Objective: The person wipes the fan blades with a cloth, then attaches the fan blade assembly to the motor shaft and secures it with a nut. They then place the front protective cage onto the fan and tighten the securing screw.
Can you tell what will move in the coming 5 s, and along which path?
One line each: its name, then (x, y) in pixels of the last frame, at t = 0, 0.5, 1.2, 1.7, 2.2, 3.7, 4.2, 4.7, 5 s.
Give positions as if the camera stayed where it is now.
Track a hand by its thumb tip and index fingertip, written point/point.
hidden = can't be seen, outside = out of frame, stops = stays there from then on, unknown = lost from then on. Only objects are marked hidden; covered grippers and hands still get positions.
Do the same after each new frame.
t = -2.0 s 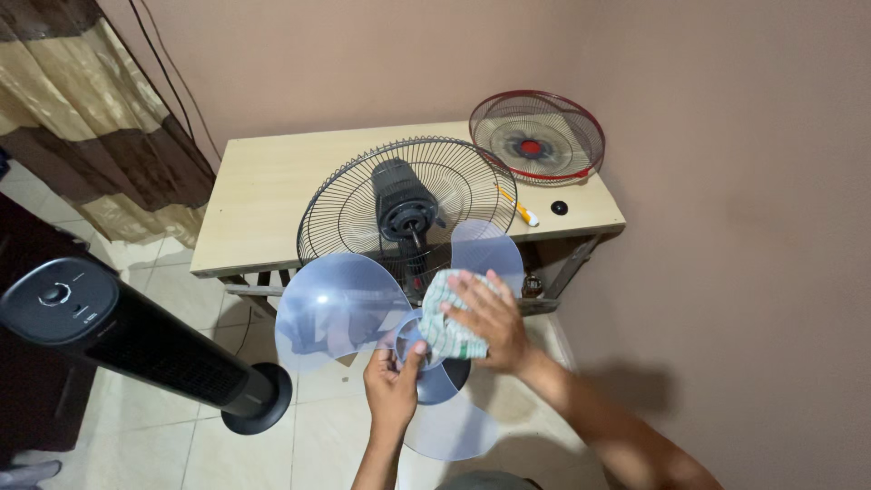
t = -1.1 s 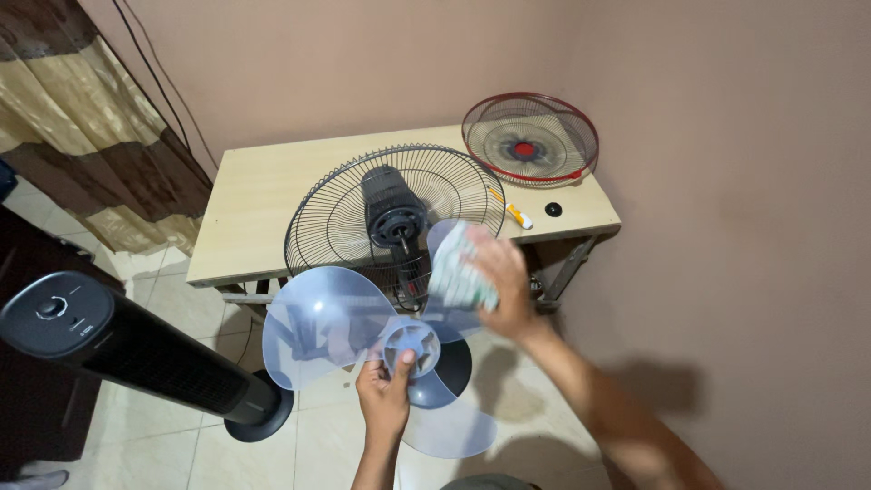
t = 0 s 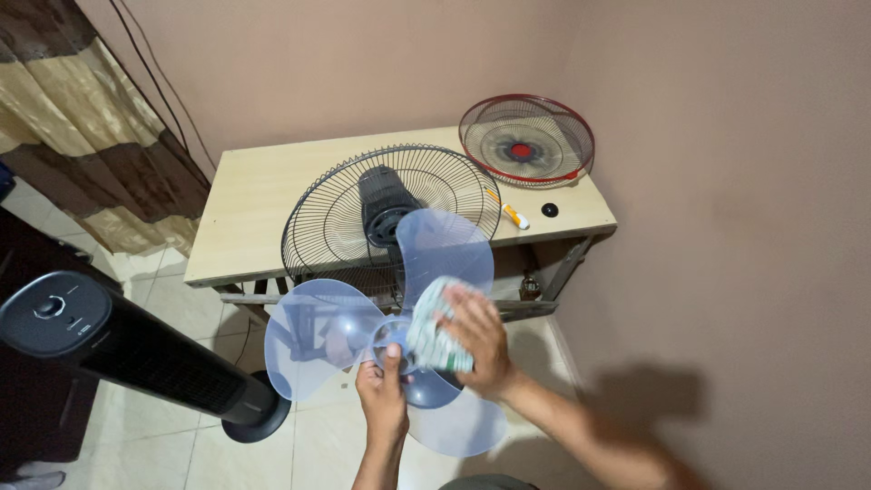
translucent blue three-blade fan propeller: (397, 346) (391, 349) (398, 356) (395, 348) (401, 350) (407, 348) (427, 356) (416, 353) (404, 340)
green and white checked cloth: (441, 325) (475, 258) (478, 252) (448, 310) (423, 307) (439, 315) (462, 266) (479, 265) (434, 313)
left hand: (391, 347)/(396, 341) (377, 349)/(393, 344) (391, 358)/(395, 348) (387, 351)/(389, 338) (395, 353)/(393, 341) (406, 347)/(400, 330) (429, 358)/(416, 341) (415, 355)/(405, 337) (405, 342)/(393, 324)
right hand: (439, 355)/(437, 314) (475, 277)/(479, 248) (483, 276)/(482, 238) (451, 341)/(445, 297) (434, 338)/(417, 294) (443, 336)/(437, 298) (453, 292)/(467, 251) (470, 288)/(485, 254) (443, 332)/(438, 295)

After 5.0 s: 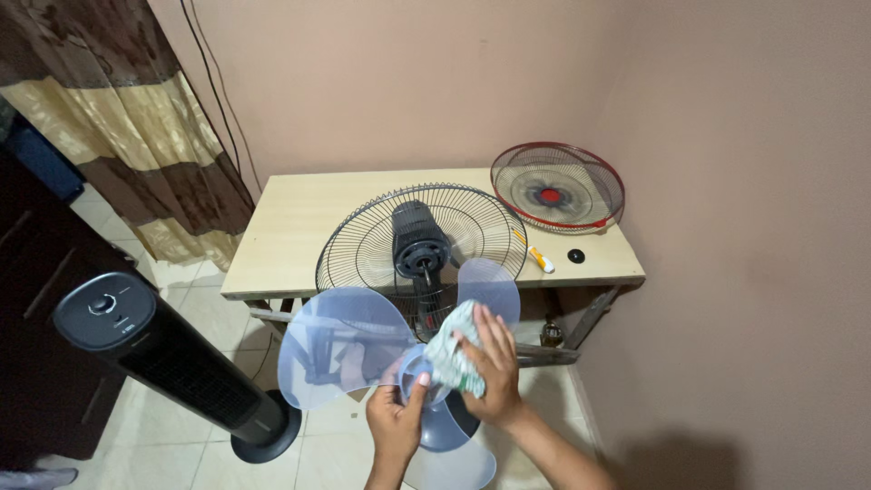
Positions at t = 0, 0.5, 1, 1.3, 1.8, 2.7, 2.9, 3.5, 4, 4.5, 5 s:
translucent blue three-blade fan propeller: (423, 374) (432, 385) (433, 386) (408, 369) (428, 383) (401, 373) (399, 379) (387, 374) (375, 372) (374, 372) (391, 395)
green and white checked cloth: (456, 350) (487, 298) (487, 290) (442, 344) (450, 303) (440, 348) (474, 310) (429, 363) (436, 333) (442, 320) (414, 296)
left hand: (425, 376)/(414, 357) (433, 387)/(422, 368) (433, 387)/(422, 368) (411, 373)/(400, 353) (428, 388)/(415, 370) (402, 377)/(392, 355) (397, 382)/(390, 360) (389, 376)/(383, 357) (365, 373)/(375, 365) (358, 373)/(380, 375) (390, 397)/(387, 373)
right hand: (463, 370)/(461, 332) (481, 321)/(493, 286) (482, 314)/(492, 280) (451, 366)/(446, 328) (462, 332)/(454, 292) (443, 377)/(435, 338) (474, 334)/(475, 297) (430, 386)/(428, 350) (438, 351)/(442, 320) (450, 334)/(451, 301) (433, 318)/(407, 281)

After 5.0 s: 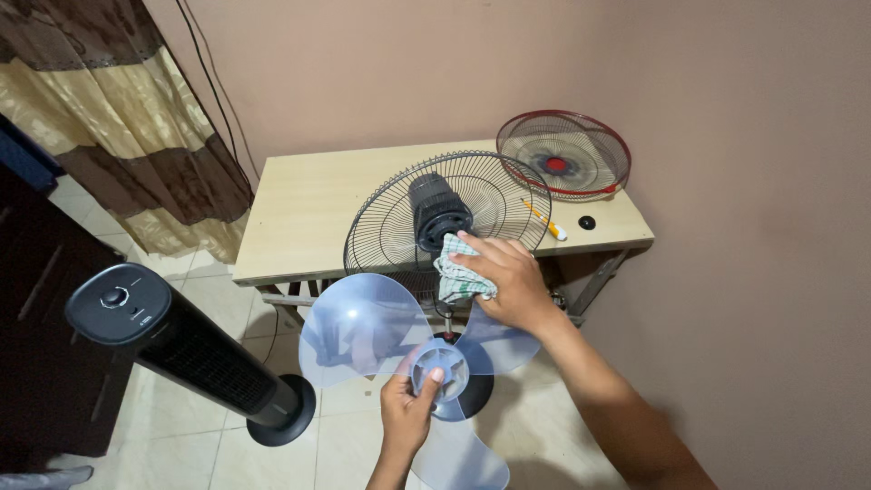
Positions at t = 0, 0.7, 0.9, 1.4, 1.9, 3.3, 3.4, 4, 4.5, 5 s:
translucent blue three-blade fan propeller: (438, 369) (426, 350) (438, 343) (454, 348) (441, 368) (510, 323) (510, 321) (514, 309) (535, 318) (510, 331)
green and white checked cloth: (461, 269) (569, 278) (490, 326) (498, 344) (538, 334) (530, 227) (520, 226) (520, 234) stops
left hand: (439, 372)/(431, 348) (425, 355)/(415, 345) (446, 347)/(428, 335) (439, 356)/(434, 329) (447, 386)/(429, 352) (498, 317)/(499, 300) (492, 313)/(493, 300) (498, 308)/(492, 292) (563, 360)/(538, 295) (408, 428)/(388, 391)
right hand: (481, 290)/(454, 255) (558, 285)/(564, 267) (500, 347)/(500, 307) (499, 362)/(494, 331) (539, 345)/(545, 325) (516, 233)/(527, 223) (507, 241)/(521, 223) (594, 263)/(586, 264) (548, 327)/(540, 302) (538, 316)/(490, 300)

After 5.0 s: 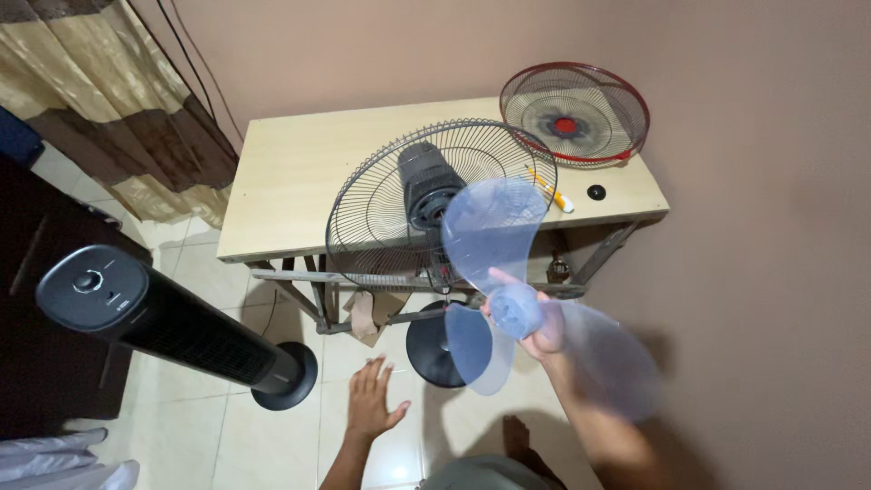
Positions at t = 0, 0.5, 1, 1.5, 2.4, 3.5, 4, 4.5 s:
translucent blue three-blade fan propeller: (514, 309) (482, 299) (457, 270) (461, 268) (513, 313) (479, 323) (472, 318) (481, 296)
left hand: (409, 399)/(389, 363) (374, 399)/(347, 367) (455, 316)/(420, 282) (463, 280)/(446, 257) (505, 331)/(510, 321) (470, 326)/(463, 309) (461, 327)/(455, 308) (475, 313)/(463, 290)
right hand: (544, 295)/(493, 275) (512, 272)/(446, 273) (473, 235)/(426, 261) (479, 234)/(463, 248) (528, 281)/(512, 274) (454, 238)/(450, 246) stops

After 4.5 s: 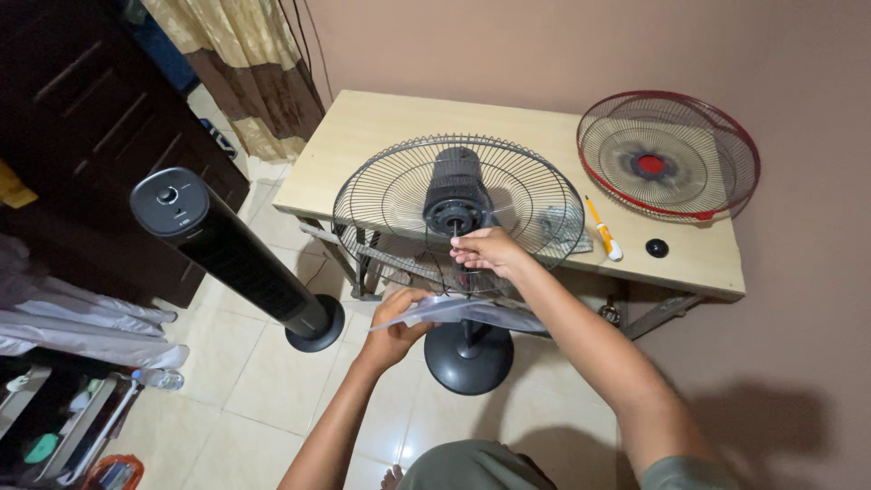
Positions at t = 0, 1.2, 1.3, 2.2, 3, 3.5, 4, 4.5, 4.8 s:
translucent blue three-blade fan propeller: (446, 310) (458, 244) (458, 243) (454, 241) (455, 230) (457, 229) (456, 226) (458, 232) (453, 239)
left hand: (435, 324)/(429, 298) (454, 263)/(449, 238) (451, 264)/(446, 239) (443, 260)/(446, 232) (445, 249)/(448, 223) (447, 245)/(449, 217) (448, 243)/(449, 214) (446, 247)/(448, 218) (440, 253)/(446, 223)
right hand: (457, 241)/(456, 247) (466, 269)/(476, 255) (461, 269)/(474, 252) (463, 264)/(456, 230) (466, 253)/(469, 237) (467, 254)/(473, 235) (468, 251)/(470, 227) (466, 257)/(480, 229) (461, 264)/(478, 235)

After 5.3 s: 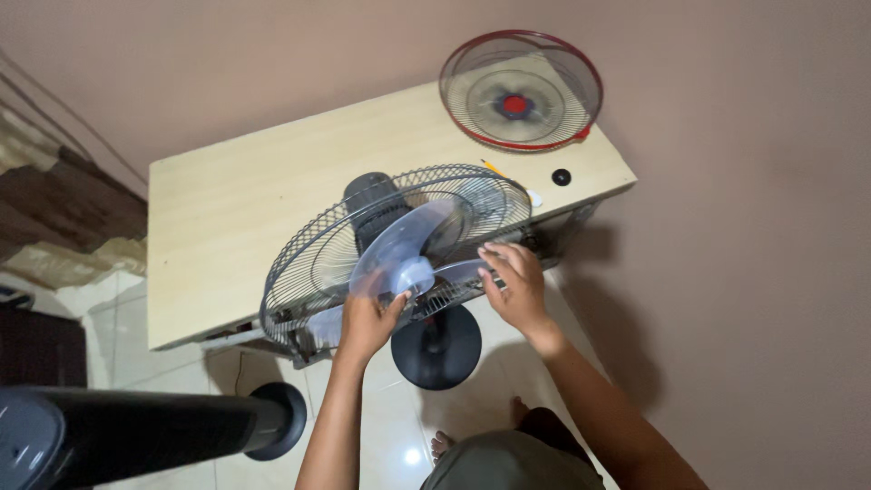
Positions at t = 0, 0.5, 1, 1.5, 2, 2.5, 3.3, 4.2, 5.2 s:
round black blade nut: (561, 177) (561, 177) (561, 177) (555, 183) (575, 179) (590, 206) (462, 284) (425, 289) (420, 288)
left hand: (407, 295)/(390, 266) (436, 310)/(391, 297) (450, 302)/(397, 311) (469, 317)/(424, 329) (472, 323)/(425, 342) (414, 329)/(361, 361) (389, 339)/(344, 317) (394, 312)/(384, 291) (406, 318)/(397, 295)
right hand: (481, 269)/(481, 251) (491, 294)/(491, 271) (566, 207)/(575, 189) (549, 189)/(551, 175) (565, 174)/(567, 166) (605, 199)/(597, 191) (473, 292)/(469, 267) (414, 294)/(437, 284) (408, 296)/(431, 280)

